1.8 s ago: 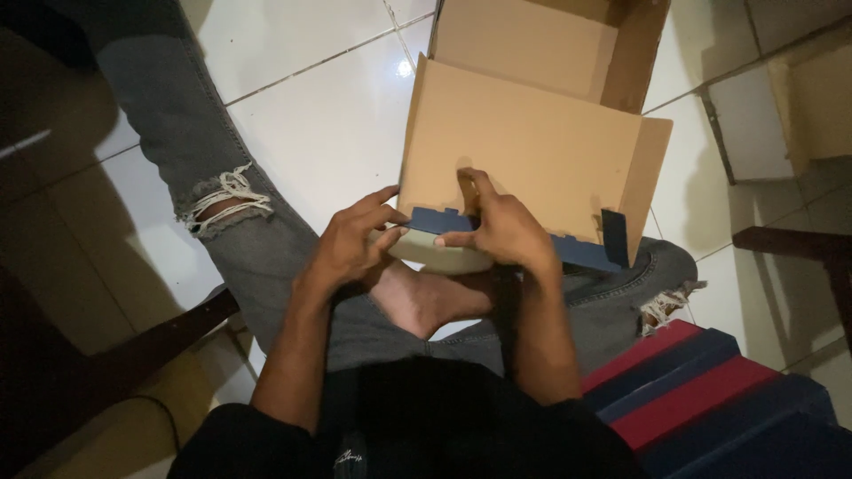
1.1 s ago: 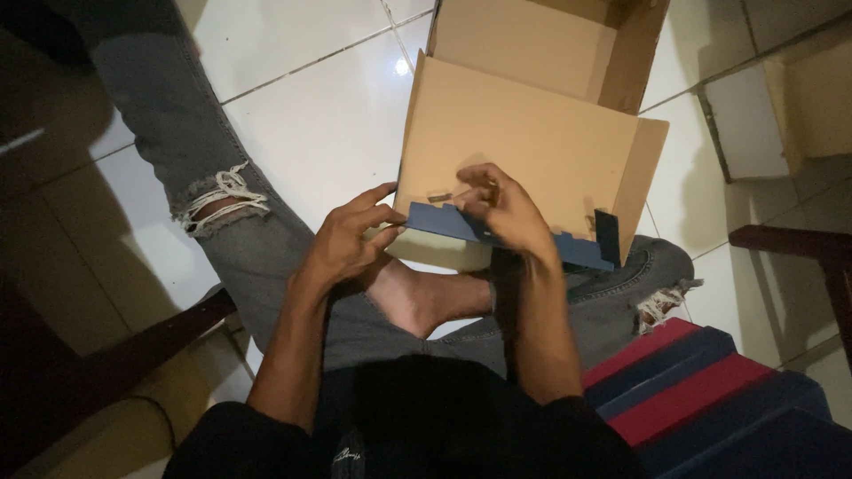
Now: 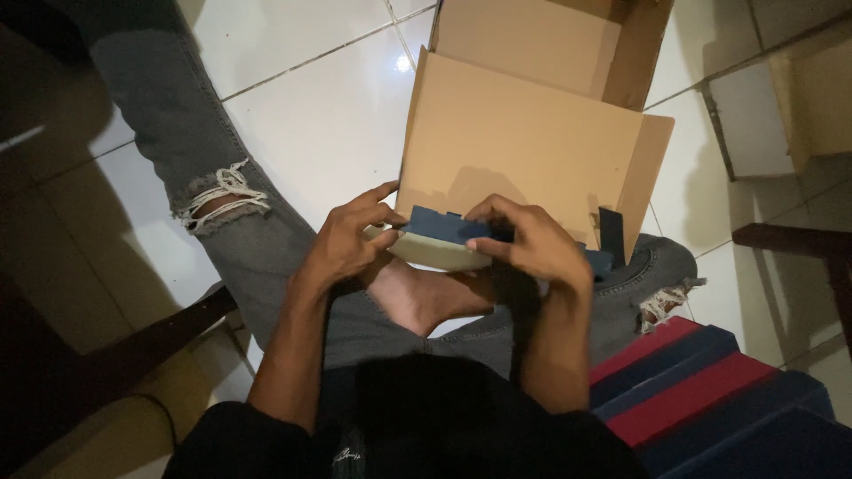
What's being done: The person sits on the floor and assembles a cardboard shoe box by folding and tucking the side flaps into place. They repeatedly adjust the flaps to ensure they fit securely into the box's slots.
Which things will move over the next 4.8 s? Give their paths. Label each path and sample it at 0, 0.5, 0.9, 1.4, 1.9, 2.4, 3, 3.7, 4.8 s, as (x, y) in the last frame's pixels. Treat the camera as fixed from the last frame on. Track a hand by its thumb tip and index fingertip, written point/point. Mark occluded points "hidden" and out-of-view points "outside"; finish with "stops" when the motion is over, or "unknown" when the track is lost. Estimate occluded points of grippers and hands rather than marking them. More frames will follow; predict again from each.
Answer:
left hand: (396, 231)/(403, 224) (395, 234)/(405, 228) (399, 233)/(408, 227) (399, 233)/(408, 225) (404, 224)/(413, 205) (408, 220)/(414, 209) (404, 223)/(410, 214) (406, 220)/(410, 211) (418, 221)/(425, 215)
right hand: (473, 248)/(471, 218) (464, 243)/(466, 216) (475, 265)/(466, 240) (474, 264)/(471, 236) (458, 243)/(464, 199) (454, 235)/(455, 196) (456, 238)/(462, 200) (464, 234)/(455, 218) (444, 233)/(450, 207)

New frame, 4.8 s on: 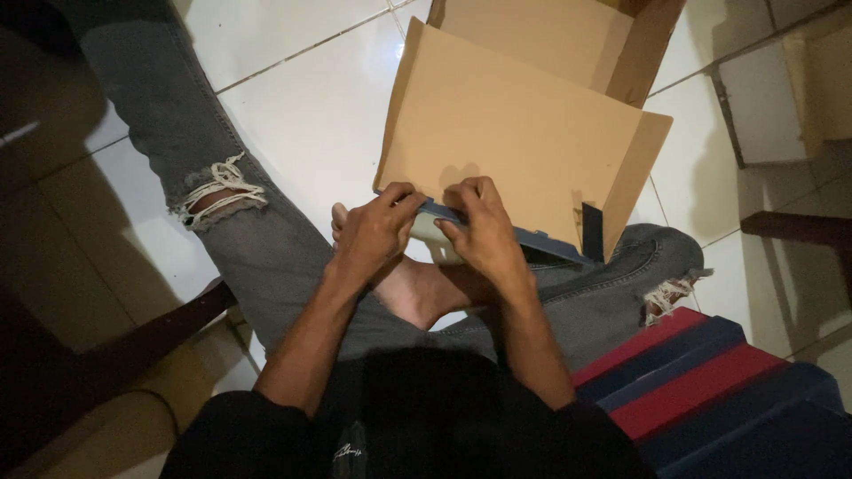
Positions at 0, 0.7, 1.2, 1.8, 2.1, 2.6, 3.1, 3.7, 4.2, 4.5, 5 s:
left hand: (414, 212)/(421, 206) (413, 211)/(424, 203) (410, 216)/(423, 206) (409, 214)/(417, 191) (408, 212)/(421, 194) (410, 210)/(416, 202) (412, 208)/(419, 188) (417, 211)/(423, 198) (419, 209)/(412, 188) (417, 205)/(404, 188) (417, 207)/(396, 194)
right hand: (442, 223)/(447, 197) (442, 223)/(439, 197) (437, 196)/(436, 190) (453, 210)/(440, 192) (440, 199)/(435, 193) (431, 226)/(430, 199) (435, 218)/(432, 204) (439, 223)/(433, 196) (442, 221)/(436, 191) (446, 221)/(442, 195) (454, 221)/(453, 202)

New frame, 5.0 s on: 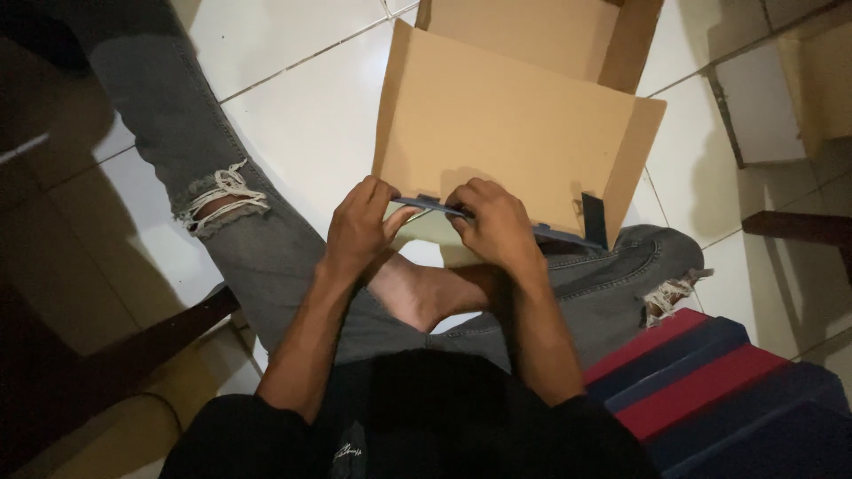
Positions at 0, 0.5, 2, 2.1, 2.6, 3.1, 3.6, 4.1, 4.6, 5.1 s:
cardboard shoe box with navy exterior: (519, 109) (521, 107) (505, 104) (496, 100) (460, 89) (431, 83) (430, 84) (430, 81) (429, 79) (423, 82)
left hand: (417, 211)/(396, 199) (404, 205)/(381, 158) (360, 155)/(341, 135) (335, 147)/(322, 131) (307, 149)/(291, 136) (393, 178)/(383, 155) (435, 204)/(442, 180) (433, 206)/(441, 182) (435, 203)/(439, 180) (423, 210)/(427, 180)
right hand: (454, 225)/(453, 207) (452, 218)/(452, 205) (458, 231)/(455, 204) (469, 237)/(465, 207) (489, 229)/(493, 209) (487, 219)/(484, 206) (488, 215)/(491, 206) (503, 211)/(499, 199) (515, 210)/(513, 204) (486, 234)/(490, 205)

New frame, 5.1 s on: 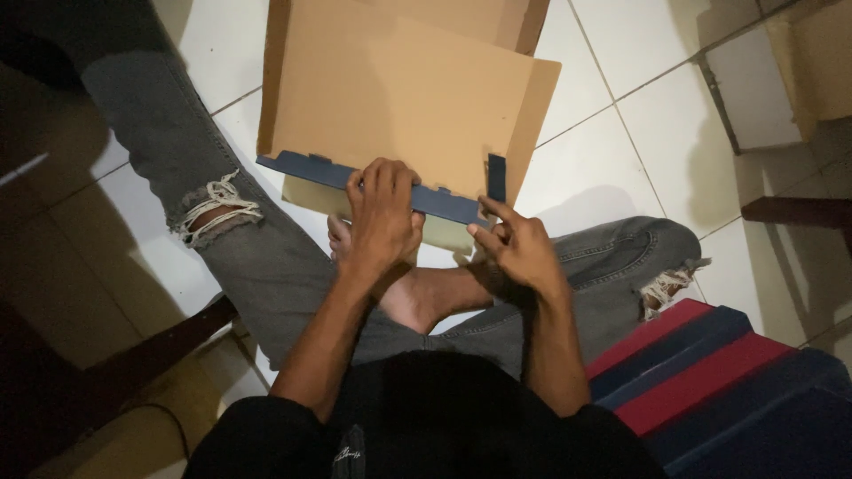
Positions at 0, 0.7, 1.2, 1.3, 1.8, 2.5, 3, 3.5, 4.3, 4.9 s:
cardboard shoe box with navy exterior: (406, 85) (407, 86) (405, 86) (404, 87) (405, 85) (451, 83) (455, 85) (453, 88) (442, 80) (436, 70)
left hand: (414, 212)/(416, 182) (415, 213)/(417, 181) (416, 211)/(420, 180) (419, 210)/(422, 179) (419, 209)/(423, 174) (360, 176)/(363, 165) (382, 184)/(395, 178) (381, 164)/(384, 161) (382, 156)/(380, 152) (375, 144)/(367, 147)
right hand: (476, 233)/(479, 204) (474, 234)/(478, 204) (485, 197)/(483, 184) (483, 196)/(482, 183) (491, 193)/(486, 180) (565, 173)/(585, 153) (406, 196)/(412, 165) (407, 205)/(410, 180) (547, 209)/(570, 155) (527, 196)/(533, 158)

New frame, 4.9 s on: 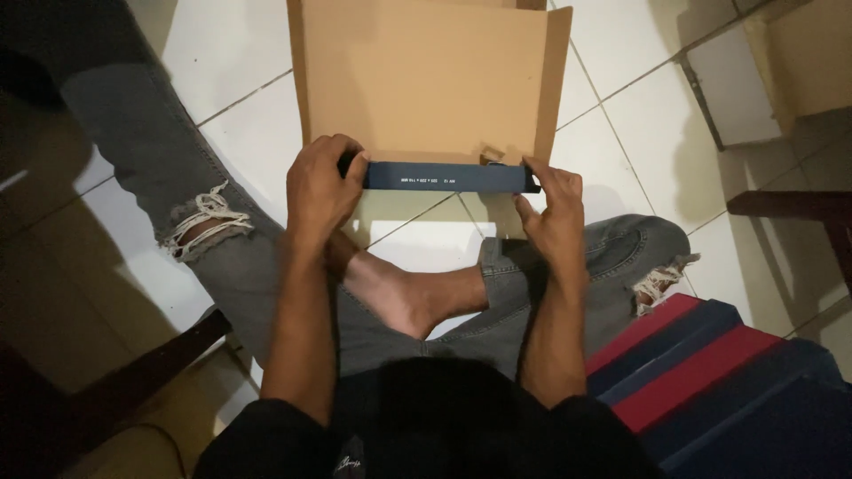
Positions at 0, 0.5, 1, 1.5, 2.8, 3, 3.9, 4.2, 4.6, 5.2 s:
cardboard shoe box with navy exterior: (426, 77) (425, 78) (429, 80) (435, 80) (436, 105) (437, 102) (435, 99) (436, 97) (435, 96) (448, 96)
left hand: (367, 152)/(359, 155) (357, 147)/(356, 145) (367, 199)/(370, 177) (371, 195)/(380, 187) (373, 232)/(384, 216) (370, 226)/(381, 213) (364, 216)/(372, 206) (365, 216)/(376, 206) (364, 213)/(375, 203) (392, 218)/(401, 207)
right hand: (520, 199)/(524, 161) (516, 199)/(535, 153) (522, 196)/(526, 162) (519, 193)/(527, 165) (500, 225)/(505, 188) (498, 225)/(500, 187) (486, 224)/(482, 183) (493, 219)/(487, 181) (495, 215)/(490, 189) (461, 211)/(451, 194)

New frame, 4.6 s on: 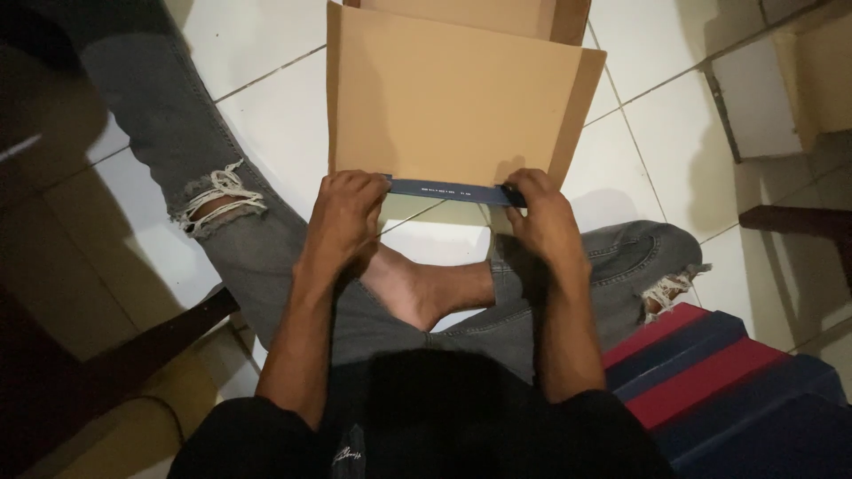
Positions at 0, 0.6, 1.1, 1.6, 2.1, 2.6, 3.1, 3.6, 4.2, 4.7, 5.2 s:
cardboard shoe box with navy exterior: (459, 87) (473, 87) (446, 73) (417, 74) (415, 84) (411, 90) (411, 96) (408, 98) (409, 96) (402, 92) (395, 91)
left hand: (379, 201)/(391, 191) (407, 208)/(417, 197) (437, 217)/(451, 202) (488, 218)/(495, 199) (461, 220)/(465, 218) (470, 209)/(475, 205) (470, 212)/(478, 206) (471, 212)/(477, 207) (474, 206)/(478, 205) (473, 207)/(477, 205) (475, 243)/(468, 229)
right hand: (510, 211)/(507, 184) (477, 205)/(468, 187) (491, 181)/(481, 173) (495, 185)/(495, 189) (494, 201)/(496, 203) (481, 201)/(481, 197) (479, 203)/(477, 203) (486, 204)/(482, 205) (495, 209)/(490, 205) (495, 212)/(487, 197) (485, 200)/(480, 201)

